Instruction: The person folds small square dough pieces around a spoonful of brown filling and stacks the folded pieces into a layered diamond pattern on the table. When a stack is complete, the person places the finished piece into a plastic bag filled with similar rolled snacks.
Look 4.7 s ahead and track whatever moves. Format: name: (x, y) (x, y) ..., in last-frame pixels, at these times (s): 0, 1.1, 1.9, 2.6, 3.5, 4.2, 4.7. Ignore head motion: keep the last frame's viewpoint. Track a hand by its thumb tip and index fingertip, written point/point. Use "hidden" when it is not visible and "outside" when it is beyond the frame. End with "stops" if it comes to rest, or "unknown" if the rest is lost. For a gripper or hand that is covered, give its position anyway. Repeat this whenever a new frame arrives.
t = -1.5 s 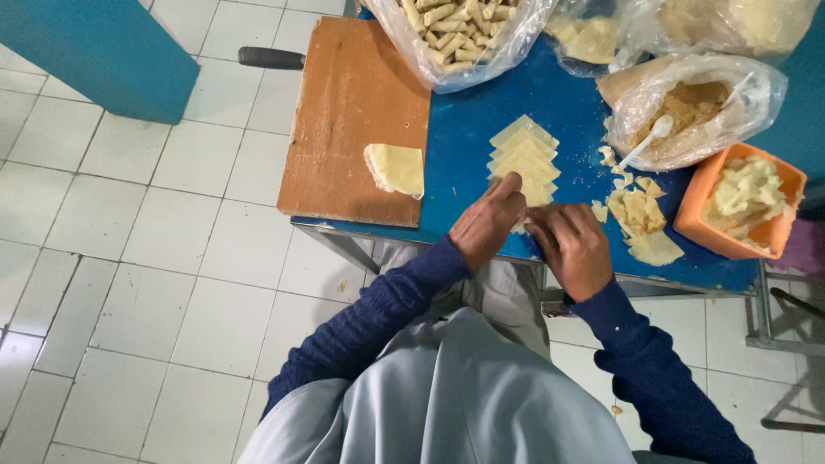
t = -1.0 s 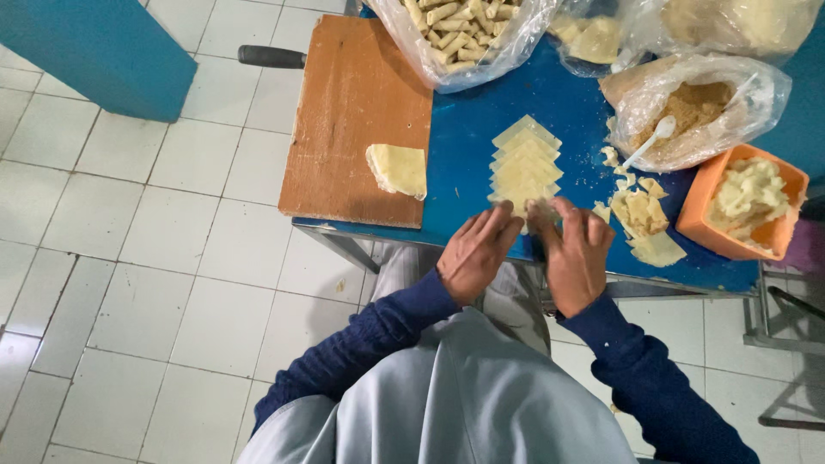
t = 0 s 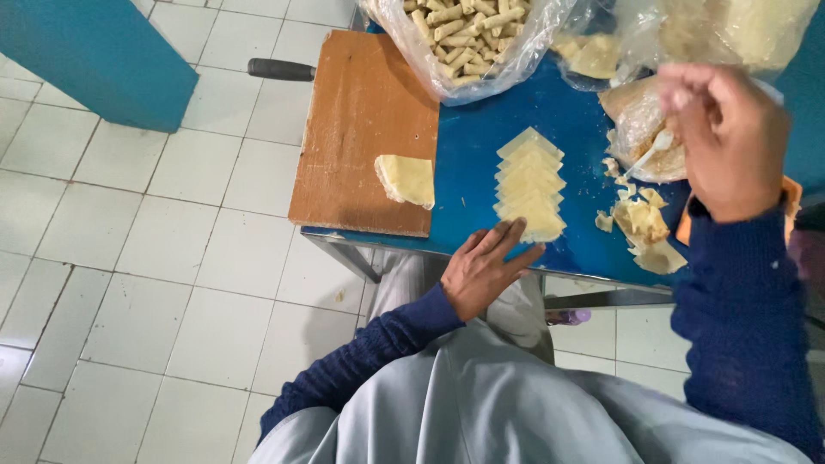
white plastic spoon: (650, 153) (650, 153) (653, 146) (662, 156) (559, 228) (569, 221) (668, 141)
left hand: (522, 276)/(541, 246) (500, 248)/(523, 225) (518, 235)/(530, 220) (502, 237)/(487, 223) (501, 227)/(496, 224) (510, 222)/(507, 213) (514, 242)/(514, 218)
right hand: (679, 93)/(671, 79) (537, 223)/(545, 224) (622, 168)/(647, 160) (666, 183)/(666, 171) (593, 248)/(584, 233) (618, 247)/(605, 231) (633, 193)/(631, 182)

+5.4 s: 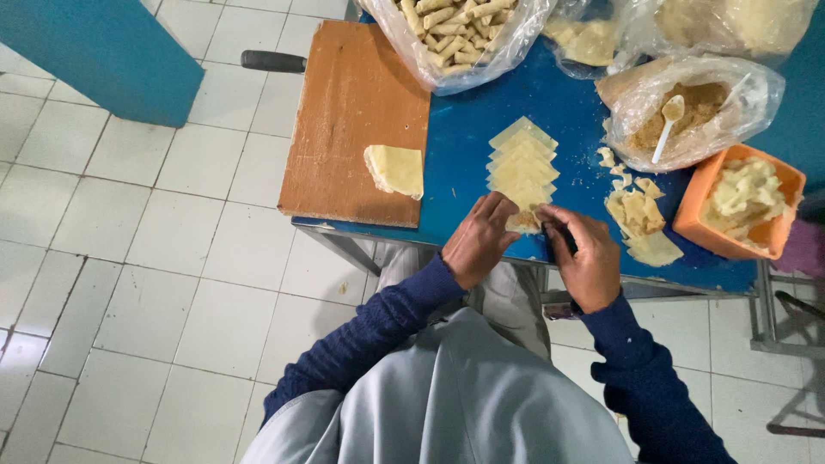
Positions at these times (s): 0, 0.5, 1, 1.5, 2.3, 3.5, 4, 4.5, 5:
white plastic spoon: (666, 128) (666, 128) (666, 128) (666, 128) (666, 128) (666, 128) (666, 128) (666, 129) (660, 153)
small square dough wrapper: (525, 215) (528, 212) (525, 212) (525, 213) (522, 210) (520, 185) hidden hidden hidden
left hand: (517, 238)/(516, 212) (519, 240)/(516, 218) (506, 208)/(513, 206) (514, 215)/(515, 210) (518, 207)/(516, 198) (522, 254)/(532, 216) (529, 256)/(541, 218) (523, 256)/(539, 220) (522, 256)/(538, 221)
right hand: (549, 227)/(545, 209) (545, 214)/(547, 209) (538, 212)/(533, 204) (531, 219)/(535, 212) (530, 212)/(535, 203) (530, 194)/(524, 158) (691, 71)/(682, 54) (656, 159)/(670, 148) (672, 180)/(670, 168)

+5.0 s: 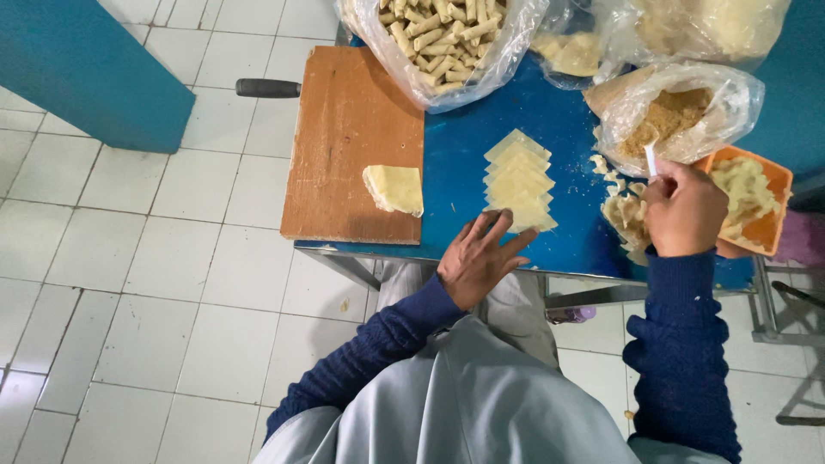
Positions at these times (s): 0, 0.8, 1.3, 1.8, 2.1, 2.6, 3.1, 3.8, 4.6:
white plastic spoon: (650, 155) (553, 216) (546, 221) (615, 200) (662, 134) (653, 139) stops
left hand: (522, 263)/(536, 228) (494, 223)/(483, 210) (492, 216)/(488, 208) (491, 221)/(497, 208) (497, 218)/(501, 207) (497, 219)/(504, 199) (515, 221)/(511, 199) (507, 212)/(511, 210) (515, 210)/(513, 208)
right hand: (662, 180)/(660, 169) (585, 243)/(575, 225) (588, 236)/(571, 218) (656, 234)/(647, 216) (674, 157)/(683, 137) (550, 221)/(559, 214) (543, 229)/(539, 208) (535, 208)/(536, 203) (527, 219)/(530, 209)

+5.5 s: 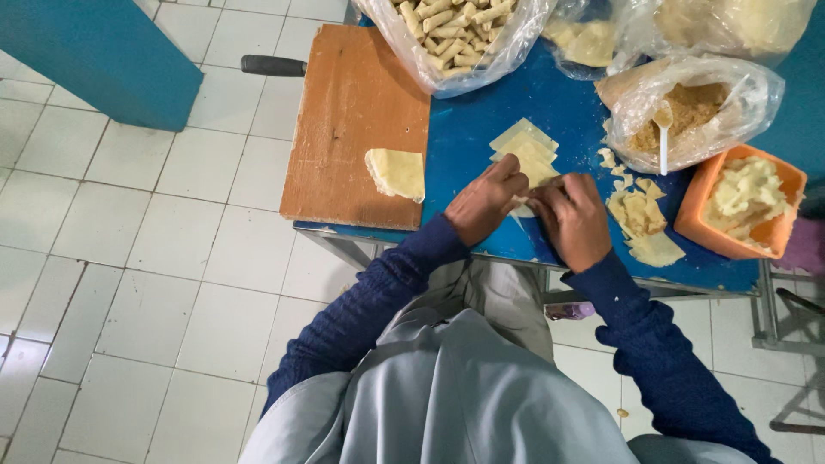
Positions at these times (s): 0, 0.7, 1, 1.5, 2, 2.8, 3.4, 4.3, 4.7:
small square dough wrapper: (526, 204) (524, 178) (527, 178) (563, 161) (541, 151) (539, 235) (544, 235) (537, 240) (535, 237)
left hand: (522, 206)/(521, 194) (513, 233)/(519, 209) (512, 238)/(520, 210) (511, 236)/(522, 208) (518, 219)/(519, 188) (533, 238)/(537, 227) (538, 239)/(542, 226) (529, 244)/(537, 229) (528, 245)/(531, 227)
right hand: (532, 202)/(537, 196) (553, 190)/(531, 161) (544, 187)/(537, 144) (581, 164)/(570, 136) (559, 153)/(552, 111) (763, 282)/(773, 270) (625, 264)/(627, 237) (552, 256)/(562, 241) (540, 257)/(546, 229)

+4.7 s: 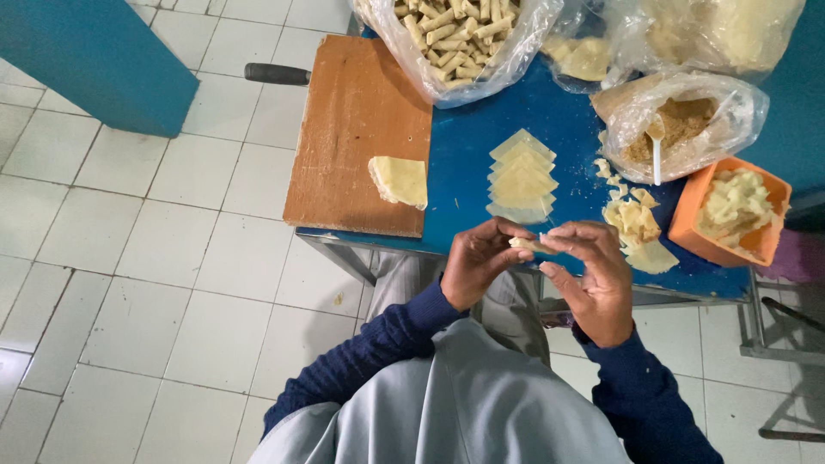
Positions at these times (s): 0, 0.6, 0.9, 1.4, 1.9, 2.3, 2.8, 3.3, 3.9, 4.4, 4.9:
white plastic spoon: (656, 146) (656, 146) (656, 146) (660, 161) (663, 157) (589, 203) (547, 211) (647, 183) (683, 134) stops
left hand: (525, 253)/(528, 235) (489, 216)/(482, 190) (497, 216)/(487, 195) (496, 217)/(488, 202) (498, 212)/(495, 204) (499, 213)/(496, 192) (499, 209)/(495, 181) (509, 222)/(508, 191) (510, 222)/(514, 196) (513, 228)/(518, 195) (515, 231)/(516, 200)
right hand: (538, 265)/(544, 237) (630, 37)/(630, 11) (680, 164)/(684, 161) (663, 182)/(664, 171) (672, 182)/(672, 167) (611, 230)/(603, 210) (584, 237)/(559, 211) (673, 222)/(664, 199) (547, 216)/(548, 199) (549, 209)/(547, 203) (540, 219)/(536, 199)

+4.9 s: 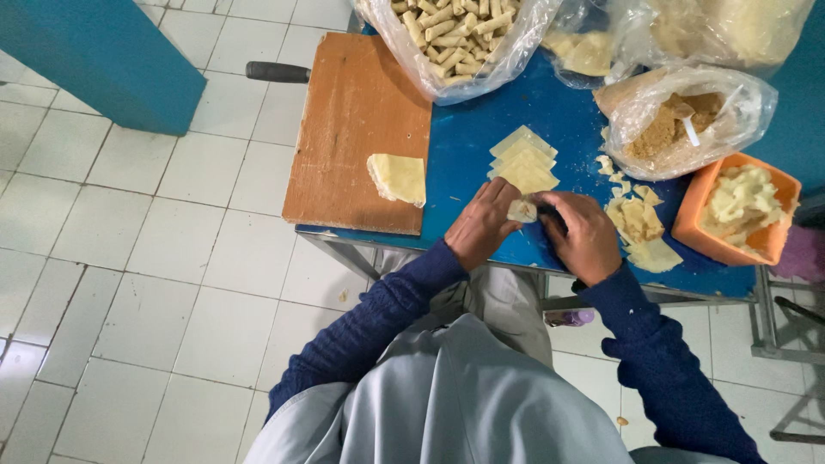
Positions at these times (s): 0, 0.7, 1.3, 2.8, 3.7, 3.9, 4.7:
white plastic spoon: (690, 129) (690, 129) (690, 129) (690, 129) (690, 133) (694, 143) (662, 151)
small square dough wrapper: (522, 210) (525, 199) (519, 204) (522, 176) hidden hidden hidden
left hand: (518, 229)/(519, 197) (511, 205)/(517, 200) (514, 210)/(513, 200) (502, 228)/(520, 203) (494, 228)/(519, 203) stops
right hand: (544, 217)/(539, 196) (537, 194)/(536, 189) (529, 207)/(530, 198) (546, 185)/(528, 142) (697, 152)/(698, 150) (706, 178)/(702, 166) (674, 167)/(671, 161)

